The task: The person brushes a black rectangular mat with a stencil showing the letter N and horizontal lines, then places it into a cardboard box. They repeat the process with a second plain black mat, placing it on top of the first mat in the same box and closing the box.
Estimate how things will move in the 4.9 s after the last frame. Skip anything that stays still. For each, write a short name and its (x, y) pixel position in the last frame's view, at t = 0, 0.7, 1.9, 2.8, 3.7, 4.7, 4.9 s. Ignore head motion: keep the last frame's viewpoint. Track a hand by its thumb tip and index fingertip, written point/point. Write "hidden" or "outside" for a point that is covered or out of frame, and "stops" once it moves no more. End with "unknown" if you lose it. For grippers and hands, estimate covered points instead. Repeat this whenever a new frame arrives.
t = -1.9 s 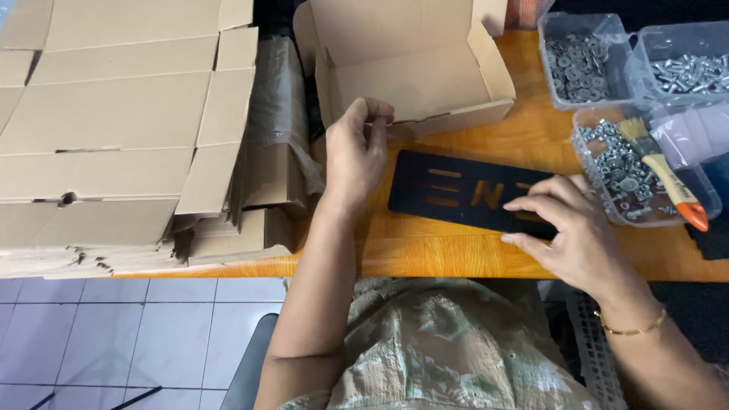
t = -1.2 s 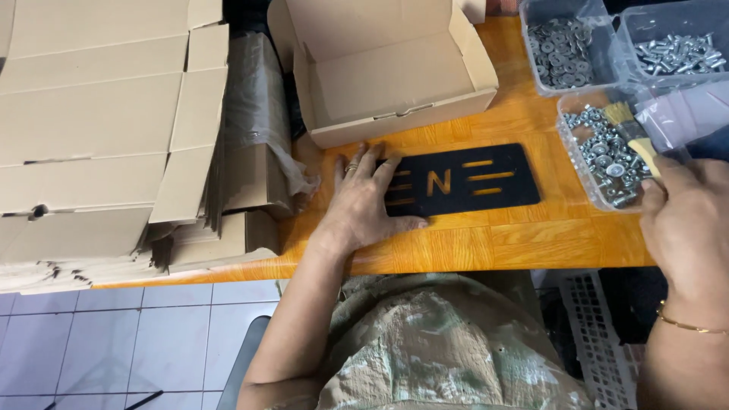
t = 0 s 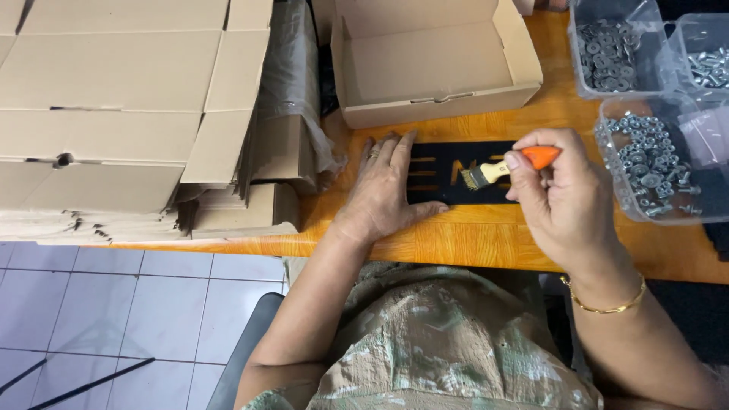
orange-tipped paintbrush: (507, 166) (575, 148) (480, 152) (443, 152) (611, 176) (586, 153) (560, 147)
left hand: (445, 210)/(411, 132) (443, 215)/(410, 135) (444, 212)/(386, 115) (444, 213)/(363, 98) (443, 211)/(396, 110) (439, 206)/(415, 150) (440, 205)/(415, 149)
right hand: (516, 156)/(525, 149) (592, 124)/(602, 119) (506, 133)/(509, 129) (448, 143)/(447, 137) (633, 145)/(641, 147) (594, 155)/(605, 148) (573, 159)/(579, 149)

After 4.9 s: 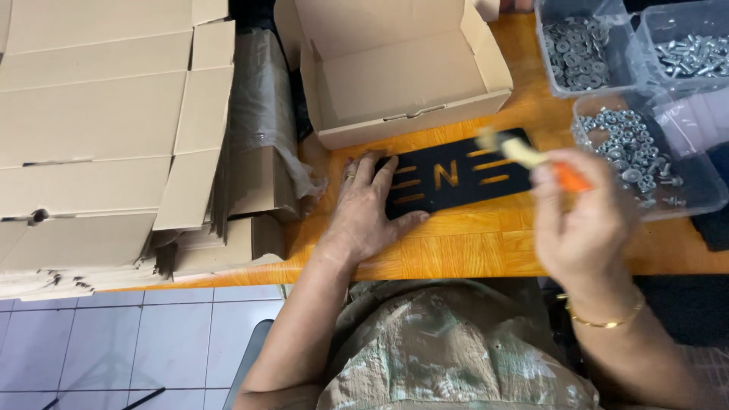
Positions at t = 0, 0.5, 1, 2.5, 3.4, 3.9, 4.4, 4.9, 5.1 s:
black plate with N cutout: (445, 174) (445, 174) (447, 173) (449, 167) (452, 168) (465, 171) (446, 157) (450, 166) (447, 165)
orange-tipped paintbrush: (531, 159) (542, 158) (570, 145) (597, 170) (532, 161) (604, 150) (567, 143) (465, 164) (553, 139)
left hand: (424, 220)/(395, 165) (422, 220)/(394, 166) (425, 216)/(397, 162) (416, 221)/(399, 167) (414, 224)/(396, 188) (380, 170)/(356, 193) (366, 165)/(357, 185) stops
right hand: (547, 169)/(551, 158) (554, 165)/(554, 155) (570, 152)/(584, 142) (602, 176)/(613, 165) (548, 165)/(554, 154) (620, 173)/(630, 161) (585, 147)/(590, 143) (488, 175)/(492, 165) (566, 149)/(573, 142)

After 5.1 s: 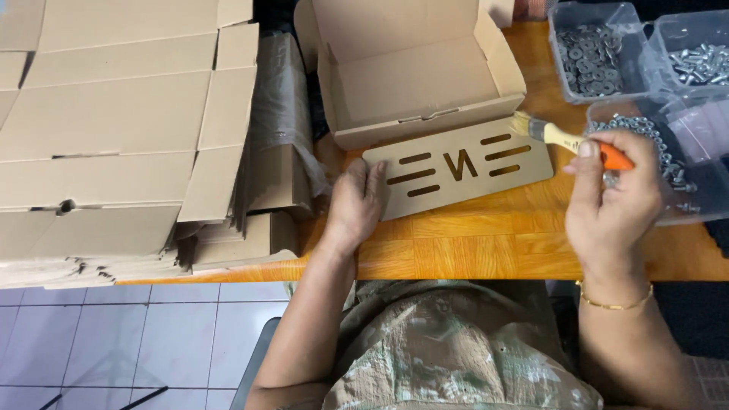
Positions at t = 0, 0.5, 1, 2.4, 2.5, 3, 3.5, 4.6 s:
orange-tipped paintbrush: (568, 140) (590, 171) (568, 184) (491, 186) (455, 203) (530, 168) (587, 143) (443, 168)
left hand: (382, 165)/(369, 187) (380, 165)/(367, 186) (396, 174)/(374, 179) (404, 199)/(402, 181) (402, 199)/(399, 175) (400, 197)/(399, 177) (398, 198)/(396, 175) (400, 197)/(390, 163)
right hand: (582, 150)/(589, 144) (600, 176)/(611, 169) (581, 191)/(592, 179) (513, 191)/(516, 179) (473, 208)/(476, 192) (551, 172)/(556, 164) (609, 133)/(623, 127) (455, 167)/(457, 158)

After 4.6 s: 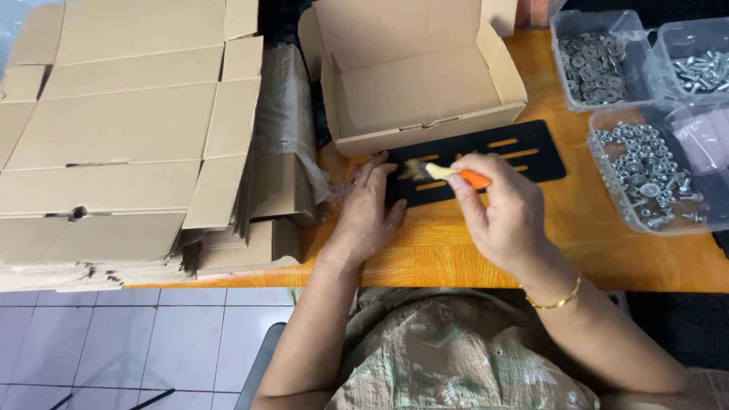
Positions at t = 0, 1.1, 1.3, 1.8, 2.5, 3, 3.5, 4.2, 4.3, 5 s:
orange-tipped paintbrush: (445, 174) (544, 135) (447, 169) (543, 133) (550, 155) (597, 158) (593, 163) (580, 155) (508, 177) (426, 178)
left hand: (404, 203)/(394, 169) (402, 200)/(391, 162) (404, 202)/(389, 160) (402, 200)/(392, 161) (402, 201)/(392, 165) (400, 198)/(390, 165) (403, 199)/(387, 163) (404, 195)/(381, 154) stops
right hand: (457, 173)/(459, 165) (556, 130)/(564, 123) (461, 168)/(462, 159) (553, 126)/(559, 122) (566, 158)/(573, 148) (607, 155)/(619, 148) (610, 155)/(622, 148) (592, 162)/(601, 152) (530, 188)/(537, 171) (444, 181)/(441, 170)

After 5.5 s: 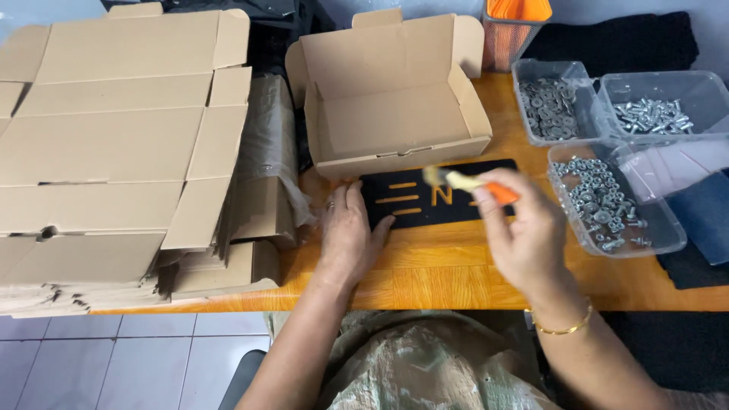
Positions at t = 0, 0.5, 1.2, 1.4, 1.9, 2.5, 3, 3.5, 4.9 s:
black plate with N cutout: (441, 195) (439, 201) (438, 197) (442, 197) (447, 191) (446, 189) (450, 193) (449, 190) (464, 191)
orange-tipped paintbrush: (469, 184) (494, 177) (522, 192) (508, 194) (513, 187) (586, 203) (546, 193) (512, 172) (578, 196)
left hand: (393, 218)/(361, 184) (385, 225)/(349, 172) (393, 221)/(356, 183) (396, 217)/(356, 185) (387, 212)/(344, 176) (364, 211)/(376, 212) (368, 217)/(391, 223) (364, 221)/(387, 214) (369, 204)/(374, 200)
right hand: (481, 192)/(483, 182) (505, 178)/(510, 169) (517, 204)/(517, 186) (491, 210)/(492, 184) (505, 203)/(505, 182) (593, 242)/(596, 210) (542, 197)/(547, 194) (509, 188)/(509, 173) (582, 218)/(576, 206)

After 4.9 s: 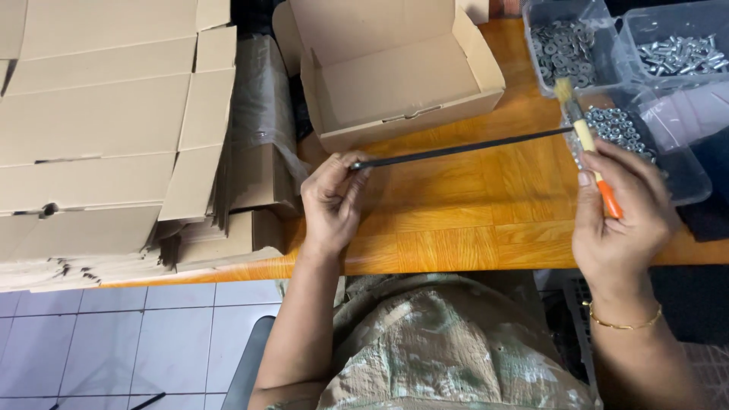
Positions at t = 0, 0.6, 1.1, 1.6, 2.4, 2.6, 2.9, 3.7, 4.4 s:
black plate with N cutout: (465, 148) (430, 123) (412, 104) (429, 100) (385, 26) (379, 36) (386, 48) (431, 78) (432, 130)
orange-tipped paintbrush: (588, 145) (547, 172) (586, 166) (647, 151) stops
open cardboard box: (393, 77) (393, 77) (393, 77) (393, 77) (393, 77) (388, 80) (399, 89) (425, 111) (425, 111)
left hand: (365, 167)/(370, 163) (348, 164)/(347, 148) (333, 158)/(330, 143) (346, 148)/(345, 135) (297, 97)/(291, 81) (294, 100)/(289, 85) (295, 99)/(293, 87) (340, 100)/(336, 74) (378, 145)/(323, 93)
right hand: (592, 169)/(586, 157) (543, 209)/(545, 192) (603, 197)/(592, 172) (649, 166)/(653, 150) (449, 92)/(427, 44) (419, 99)/(412, 79) (431, 126)/(429, 130) (521, 68)/(516, 39) (513, 140)/(528, 82)

